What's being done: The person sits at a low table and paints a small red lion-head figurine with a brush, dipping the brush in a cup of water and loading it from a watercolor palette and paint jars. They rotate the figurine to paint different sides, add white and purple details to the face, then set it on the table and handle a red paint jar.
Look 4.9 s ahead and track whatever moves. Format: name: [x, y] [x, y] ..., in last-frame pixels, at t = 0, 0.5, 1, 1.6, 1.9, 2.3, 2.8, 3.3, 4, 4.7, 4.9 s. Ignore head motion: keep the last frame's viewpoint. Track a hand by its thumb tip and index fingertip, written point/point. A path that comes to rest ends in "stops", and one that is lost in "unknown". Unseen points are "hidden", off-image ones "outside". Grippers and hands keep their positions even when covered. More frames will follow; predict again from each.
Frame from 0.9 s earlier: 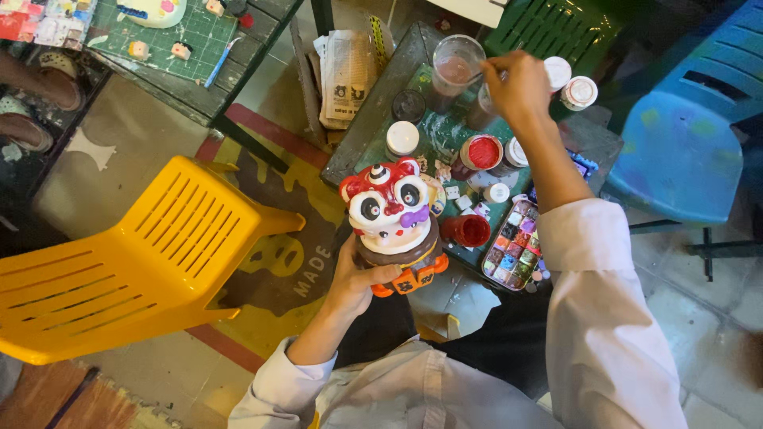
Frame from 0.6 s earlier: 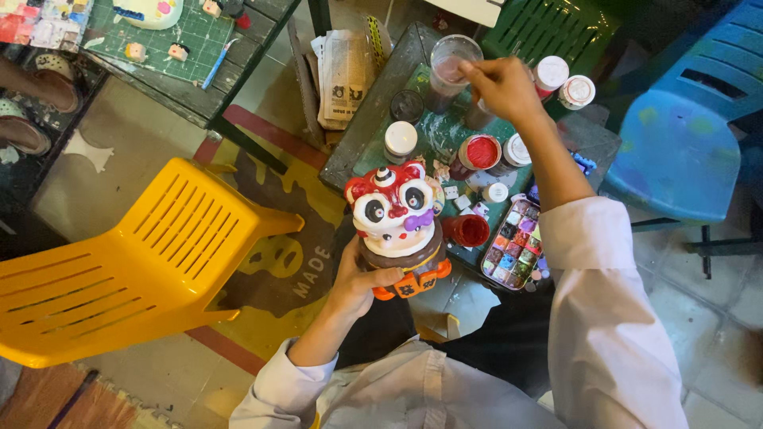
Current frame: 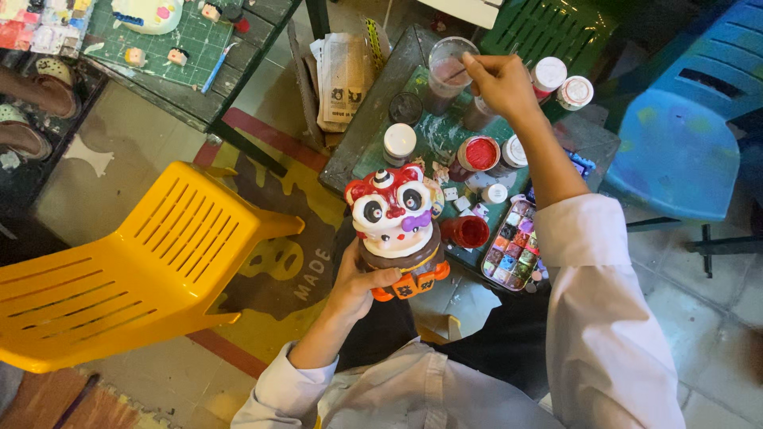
red lion-head figurine: [396, 229] [391, 228] [386, 225] [335, 173] [341, 154] [347, 165] [348, 170] stops
thin paintbrush: [470, 67] [470, 66] [468, 66] [480, 65] [483, 68] [488, 68] [495, 80] [515, 75] [519, 92] [511, 234] [449, 274]
left hand: [395, 278]/[394, 227] [392, 272]/[391, 225] [386, 270]/[384, 221] [353, 207]/[328, 166] [366, 177]/[327, 140] [372, 185]/[330, 141] [370, 199]/[323, 149] [351, 245]/[326, 223] [444, 262]/[449, 226] [450, 257]/[472, 242] [474, 300]/[492, 298]
right hand: [466, 60]/[468, 78] [466, 59]/[463, 61] [461, 61]/[457, 61] [470, 60]/[475, 53] [481, 67]/[484, 59] [495, 74]/[495, 66] [497, 83]/[499, 85] [505, 93]/[503, 93] [517, 111]/[516, 106] [525, 229]/[512, 234] [475, 313]/[462, 325]

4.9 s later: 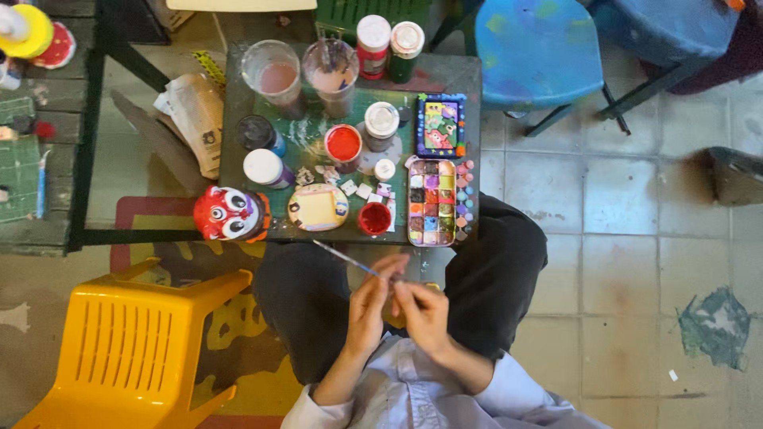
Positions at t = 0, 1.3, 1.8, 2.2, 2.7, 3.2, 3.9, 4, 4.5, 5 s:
thin paintbrush: [355, 263] [318, 215] [329, 234] [290, 263] [272, 276] [280, 271] [292, 262] [296, 264] [307, 260] [326, 248]
red paint jar: [374, 218] [373, 219] [378, 234] [354, 256] [337, 269] [343, 266] [343, 265] [343, 269] [347, 272] [356, 273]
white jar lid with red paint inside: [343, 143] [343, 143] [343, 143] [343, 143] [343, 143] [341, 139] [362, 255] [357, 261] [362, 263] [380, 260]
left hand: [379, 279]/[401, 266] [386, 231]/[350, 205] [385, 248]/[354, 229] [368, 272]/[327, 267] [348, 287]/[306, 283] [353, 283]/[311, 279] [355, 281]/[319, 258] [355, 282]/[320, 260] [361, 286]/[328, 265] [367, 292]/[337, 269]
right hand: [398, 284]/[395, 300] [404, 207]/[396, 191] [398, 202]/[392, 190] [429, 203]/[421, 210] [380, 217]/[375, 213] [339, 174]/[347, 109] [371, 269]/[333, 236] [371, 281]/[335, 246] [356, 289]/[351, 244] [372, 277]/[385, 253]

